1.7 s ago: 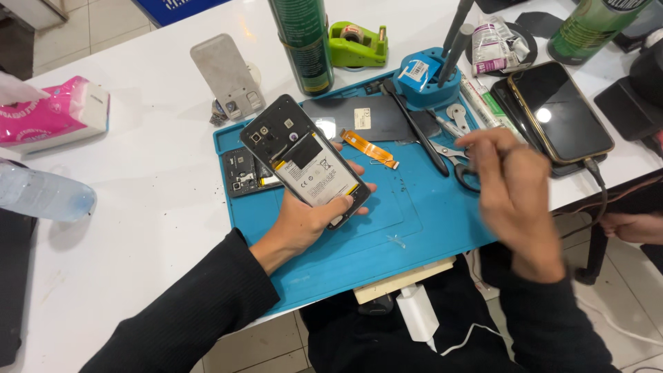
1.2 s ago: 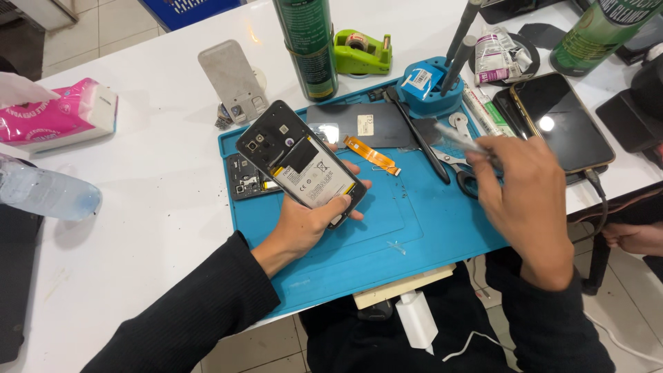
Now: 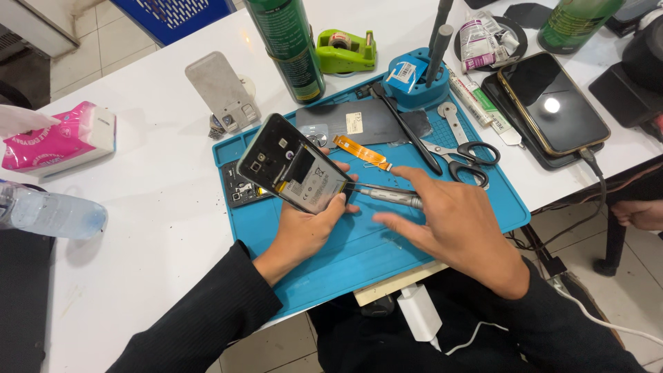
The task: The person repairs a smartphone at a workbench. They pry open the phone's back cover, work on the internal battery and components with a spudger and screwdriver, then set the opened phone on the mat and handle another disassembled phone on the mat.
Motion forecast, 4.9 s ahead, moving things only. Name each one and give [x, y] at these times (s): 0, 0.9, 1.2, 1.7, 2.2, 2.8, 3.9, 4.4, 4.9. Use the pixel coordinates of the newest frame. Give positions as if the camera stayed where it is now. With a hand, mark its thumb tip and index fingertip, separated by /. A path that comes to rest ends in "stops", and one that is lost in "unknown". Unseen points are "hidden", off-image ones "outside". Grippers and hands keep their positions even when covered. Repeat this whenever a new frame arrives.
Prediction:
smartphone with exposed battery and pale frame: [293, 166] [360, 241] [342, 221] [297, 166] [301, 160] [292, 160] [291, 156] [290, 156] [268, 156]
silver precision screwdriver: [392, 196] [433, 178] [439, 174] [461, 142] [451, 142] stops
thin metal spudger: hidden hidden hidden hidden [460, 121] [328, 242] [335, 232] [387, 190] [373, 190]
left hand: [341, 197]/[327, 152] [353, 221]/[376, 199] [339, 223]/[360, 187] [341, 199]/[332, 149] [339, 186]/[335, 139] [336, 184]/[344, 157] [340, 177]/[345, 159] [337, 169]/[343, 154] [310, 159]/[319, 144]
right hand: [386, 217]/[399, 172] [422, 185]/[433, 168] [429, 180]/[438, 163] [456, 148]/[464, 134] [467, 134]/[471, 126] [342, 225]/[338, 210] [343, 232]/[346, 215] [398, 195]/[401, 179] [389, 195]/[371, 174]

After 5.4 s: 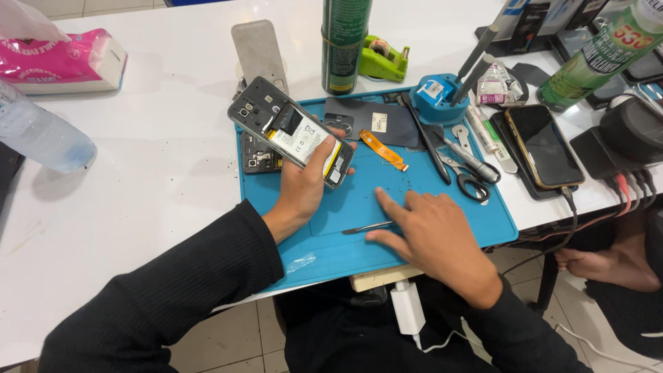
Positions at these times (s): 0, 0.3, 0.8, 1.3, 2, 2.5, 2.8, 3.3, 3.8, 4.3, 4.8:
thin metal spudger: [375, 226] [413, 208] [477, 161] [475, 164] [425, 156] [392, 157] [393, 160] [391, 163] [388, 169] [391, 160] [392, 160]
orange flex cable: [383, 150] [383, 150] [383, 150] [383, 150] [383, 150] [383, 150] [383, 150] [383, 150] [383, 150] [380, 165] [378, 169]
right hand: [370, 239]/[379, 191] [421, 217]/[423, 181] [466, 174]/[477, 156] [470, 171]/[478, 168] [424, 167]/[432, 151] [399, 165]/[401, 160] [401, 166]/[404, 161] [401, 170]/[403, 162] [395, 179]/[397, 170] [401, 170]/[405, 162] [402, 168]/[406, 161]

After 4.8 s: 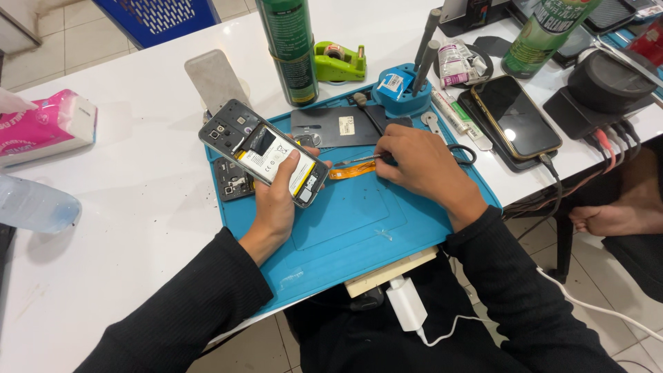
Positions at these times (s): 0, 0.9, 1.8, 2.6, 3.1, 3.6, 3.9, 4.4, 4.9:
thin metal spudger: [368, 159] [368, 170] [367, 160] [366, 159] [368, 139] [372, 148] [370, 147] [360, 143] [391, 143]
orange flex cable: [353, 171] [354, 175] [351, 167] [351, 167] [357, 136] [364, 144] [364, 144] [363, 137] [368, 147]
right hand: [379, 164]/[383, 157] [375, 177]/[377, 169] [371, 173]/[373, 155] [366, 173]/[373, 160] [376, 148]/[382, 141] [384, 153]/[385, 148] [366, 156]/[385, 148] [357, 161]/[381, 145] [387, 152]/[395, 147]

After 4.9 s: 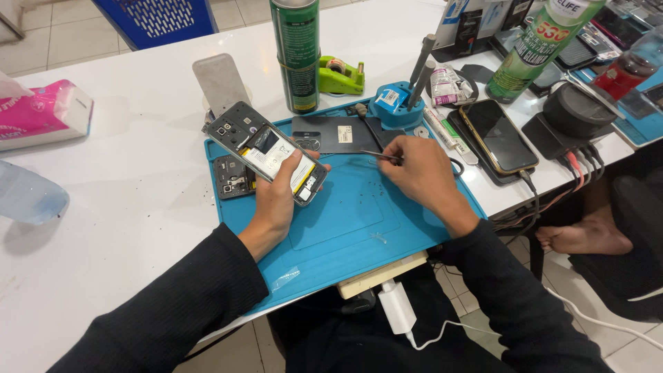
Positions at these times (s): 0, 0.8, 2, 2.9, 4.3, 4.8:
thin metal spudger: [385, 155] [377, 188] [381, 190] [359, 189] [376, 207] [365, 191]
orange flex cable: [364, 157] [373, 174] [378, 176] [360, 180] [373, 217] [365, 199]
left hand: [297, 152]/[301, 144] [302, 160]/[310, 155] [300, 157]/[304, 150] [288, 152]/[292, 147] stops
right hand: [382, 163]/[388, 159] [388, 192]/[385, 182] [390, 195]/[390, 182] [369, 197]/[378, 199] [386, 214]/[390, 205] [378, 196]/[380, 187]

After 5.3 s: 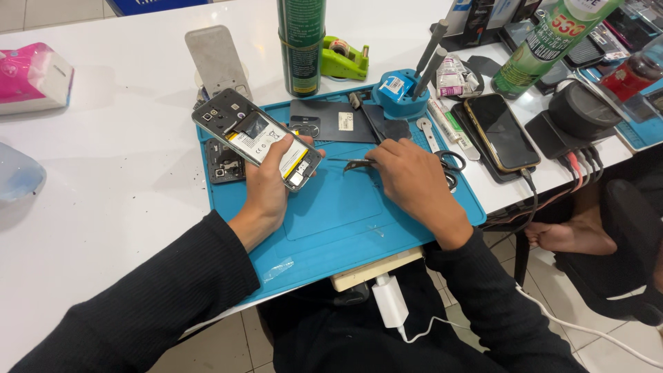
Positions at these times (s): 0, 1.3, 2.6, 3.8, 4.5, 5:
smartphone with exposed battery and pale frame: [257, 139] [257, 139] [299, 144] [308, 156] [314, 160] [313, 161]
silver precision screwdriver: hidden hidden hidden [407, 161] [417, 156] [387, 148]
thin metal spudger: [356, 161] [388, 166] [406, 129] [414, 134] stops
orange flex cable: [359, 165] [373, 184] [402, 138] [402, 142] [402, 142] hidden
left hand: [288, 136]/[292, 130] [285, 136]/[290, 130] [262, 132]/[322, 135] [286, 137]/[334, 144] [322, 147]/[337, 153] [320, 148]/[336, 153]
right hand: [376, 166]/[373, 160] [395, 171]/[388, 163] [394, 150]/[394, 141] [408, 182]/[422, 170] [423, 165]/[433, 162] [400, 157]/[407, 145]

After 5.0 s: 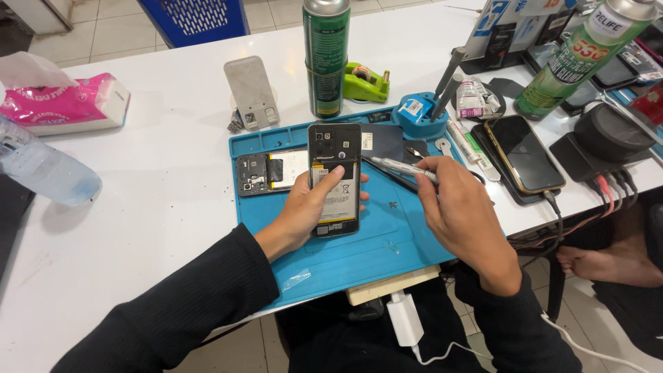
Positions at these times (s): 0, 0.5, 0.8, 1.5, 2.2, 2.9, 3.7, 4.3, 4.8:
smartphone with exposed battery and pale frame: [335, 179] [336, 180] [336, 200] [335, 202] [334, 201] [331, 209] [327, 206] [334, 207] [333, 200]
silver precision screwdriver: [404, 169] [405, 172] [407, 191] [403, 193] [404, 195] [407, 188] [401, 203] [397, 203] [423, 187]
left hand: [341, 167]/[357, 171] [344, 171]/[359, 173] [338, 191]/[358, 191] [331, 176]/[360, 199] [329, 174]/[355, 196] [334, 184]/[345, 180] [317, 166]/[353, 197] [329, 169]/[349, 173] [326, 160]/[355, 188]
right hand: [417, 177]/[425, 165] [416, 180]/[424, 171] [401, 190]/[412, 189] [402, 206]/[411, 173] [402, 203]/[405, 191] [410, 198]/[413, 191] [394, 206]/[398, 198] [395, 214]/[403, 178] [422, 188]/[427, 177]

